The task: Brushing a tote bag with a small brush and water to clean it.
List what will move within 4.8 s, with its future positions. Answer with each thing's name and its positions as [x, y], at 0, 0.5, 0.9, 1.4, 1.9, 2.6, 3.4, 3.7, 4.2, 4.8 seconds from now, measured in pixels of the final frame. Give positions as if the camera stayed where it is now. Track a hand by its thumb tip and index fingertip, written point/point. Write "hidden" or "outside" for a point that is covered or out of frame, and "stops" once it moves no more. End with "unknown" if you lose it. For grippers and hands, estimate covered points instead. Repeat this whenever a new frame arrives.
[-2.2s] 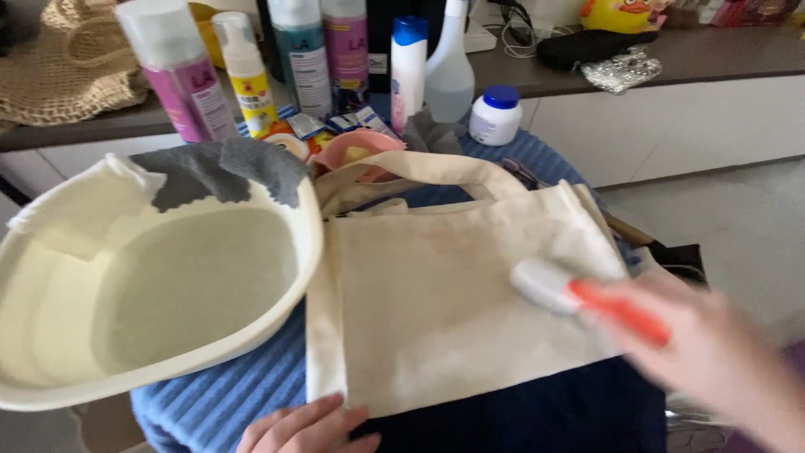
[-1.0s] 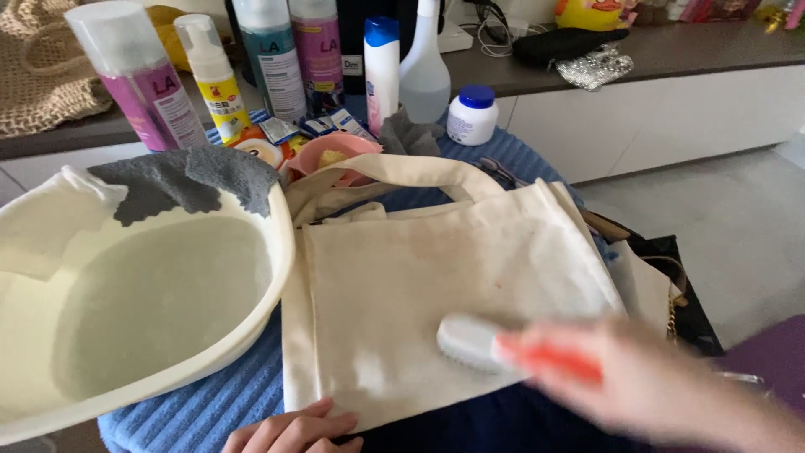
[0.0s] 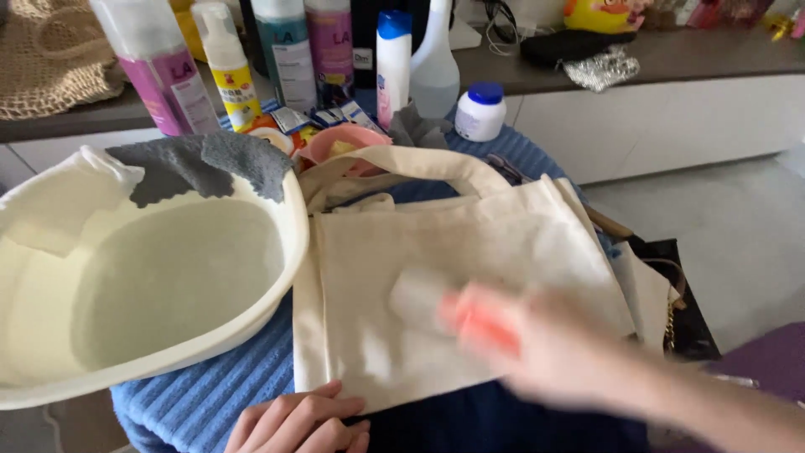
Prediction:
white scrub brush with orange handle: [453, 312] [401, 324] [381, 271] [360, 265] [403, 330] [377, 236] [420, 326] [512, 309] [534, 364] [602, 277]
left hand: [356, 401]/outside [357, 415]/[358, 437] [358, 414]/[357, 439] [346, 405]/[347, 445] [349, 406]/[354, 411] [355, 418]/[354, 445] [339, 426]/[336, 447] [330, 424]/[335, 444] [324, 420]/[356, 417] [323, 421]/[356, 424]
right hand: [467, 341]/[451, 328] [415, 335]/[400, 331] [397, 282]/[384, 276] [371, 275]/[349, 267] [427, 345]/[399, 332] [386, 247]/[372, 239] [443, 354]/[415, 335] [526, 327]/[500, 308] [553, 391]/[522, 351] [612, 304]/[599, 277]

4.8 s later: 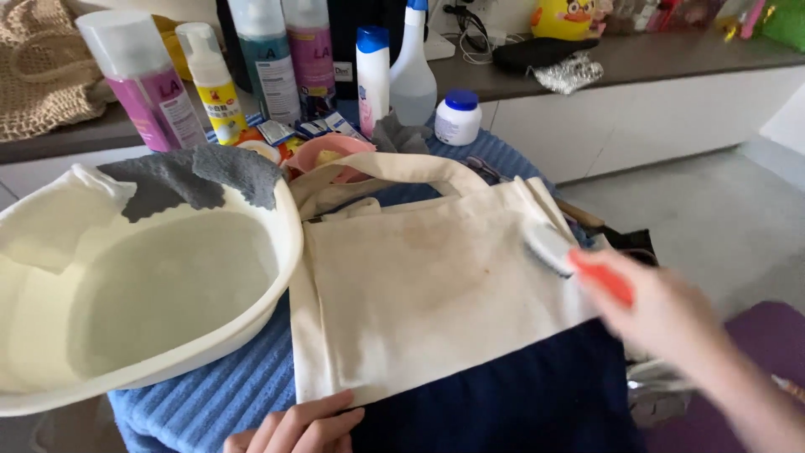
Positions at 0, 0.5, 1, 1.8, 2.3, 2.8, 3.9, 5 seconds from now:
white scrub brush with orange handle: [577, 263] [495, 243] [321, 182] [181, 241] [194, 242] [192, 206] [484, 218] [484, 239]
left hand: [324, 411]/[356, 413] [316, 411]/[352, 419] [314, 433]/[347, 426] [311, 422]/[340, 422] [324, 427]/[348, 416] [354, 363]/[313, 345] [337, 367]/[348, 362] [342, 366]/[348, 369]
right hand: [587, 287]/[575, 264] [495, 264]/[492, 245] [327, 211]/[328, 165] [188, 249]/[201, 233] [209, 242]/[221, 238] [205, 221]/[214, 215] [487, 225]/[490, 222] [484, 254]/[486, 240]

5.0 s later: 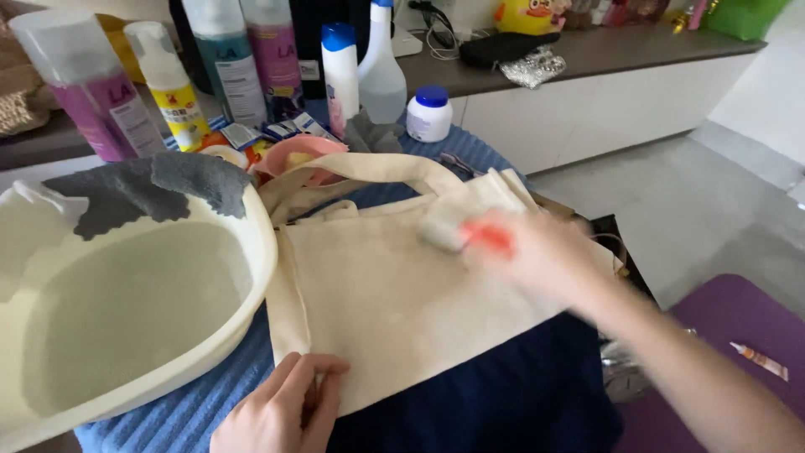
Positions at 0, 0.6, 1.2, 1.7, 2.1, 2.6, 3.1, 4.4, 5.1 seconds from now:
white scrub brush with orange handle: [465, 235] [494, 261] [506, 208] [480, 223] [487, 215] [528, 263] [548, 321] [499, 304] [521, 240]
right hand: [466, 250]/[467, 236] [502, 280]/[496, 263] [511, 221]/[515, 215] [480, 238]/[481, 231] [491, 229]/[490, 221] [539, 288]/[528, 272] [561, 348]/[550, 329] [508, 330]/[506, 314] [522, 249]/[527, 253]

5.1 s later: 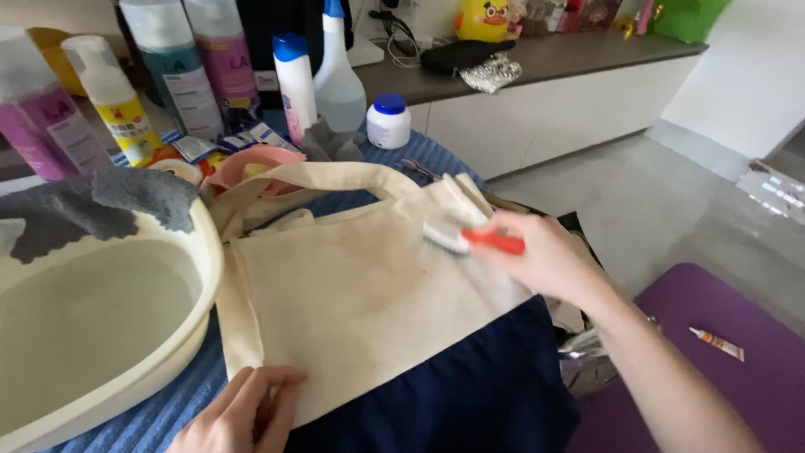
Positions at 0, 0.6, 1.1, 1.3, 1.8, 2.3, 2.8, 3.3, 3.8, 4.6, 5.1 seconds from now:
white scrub brush with orange handle: [469, 240] [404, 259] [396, 259] [400, 329] [381, 321] [393, 291] [456, 263] [529, 268] [473, 232] [465, 234] [461, 229]
left hand: [284, 385]/[297, 385] [285, 382]/[296, 384] [277, 390]/[297, 383] stops
right hand: [470, 249]/[476, 253] [404, 276]/[411, 272] [398, 275]/[396, 272] [416, 350]/[405, 338] [395, 346]/[394, 330] [404, 314]/[398, 301] [461, 288]/[458, 275] [539, 283]/[537, 275] [479, 252]/[482, 234] [470, 252]/[472, 235] [466, 241]/[477, 240]

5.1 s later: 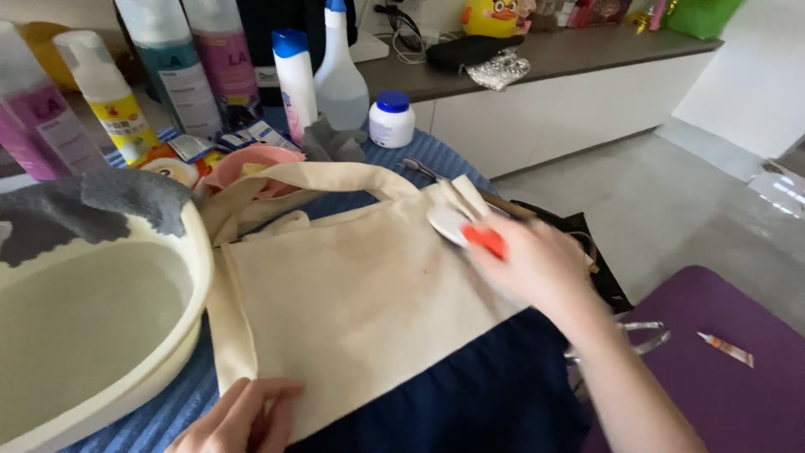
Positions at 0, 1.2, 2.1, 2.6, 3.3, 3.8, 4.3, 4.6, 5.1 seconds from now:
white scrub brush with orange handle: [467, 233] [492, 312] [365, 400] [357, 325] [328, 244] [299, 255] [293, 287] [304, 335] [270, 254]
left hand: [270, 401]/[294, 395] [274, 412]/[288, 399] [266, 409]/[278, 385] [288, 412]/[266, 391] [313, 445]/[276, 405] outside/[275, 407] [303, 448]/[271, 412] [306, 447]/[275, 406] [303, 443]/[276, 402]
right hand: [471, 245]/[483, 244] [492, 338]/[495, 323] [369, 433]/[371, 393] [371, 345]/[355, 324] [330, 255]/[316, 233] [305, 266]/[286, 248] [299, 302]/[304, 286] [309, 356]/[295, 339] [274, 269]/[266, 249]

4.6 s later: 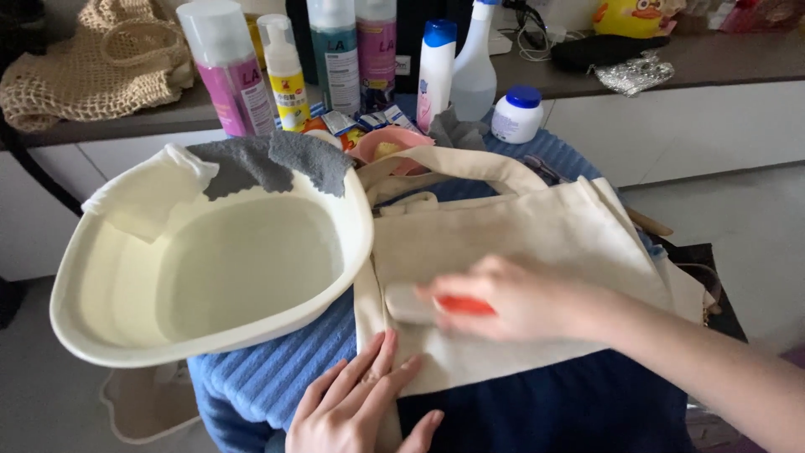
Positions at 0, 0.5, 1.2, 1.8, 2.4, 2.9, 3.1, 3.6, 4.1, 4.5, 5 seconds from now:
white scrub brush with orange handle: [438, 303] [411, 226] [437, 270] [475, 346] [449, 315] [415, 220] [427, 231] [433, 366] [426, 378] [400, 236] [407, 246]
left hand: [439, 401]/[413, 358] [436, 396]/[412, 355] [378, 365]/[410, 361] [439, 395]/[409, 360] [439, 399]/[411, 361] [431, 398]/[411, 366] [459, 430]/[378, 362] [463, 399]/[471, 389] [440, 436]/[466, 405] [459, 398]/[473, 406] [455, 397]/[475, 403]
right hand: [442, 323]/[426, 306] [414, 240]/[407, 222] [442, 282]/[427, 271] [481, 362]/[447, 337] [454, 330]/[435, 315] [414, 233]/[407, 217] [426, 243]/[427, 231] [449, 378]/[426, 355] [434, 388]/[410, 373] [398, 249]/[399, 233] [408, 258]/[396, 243]

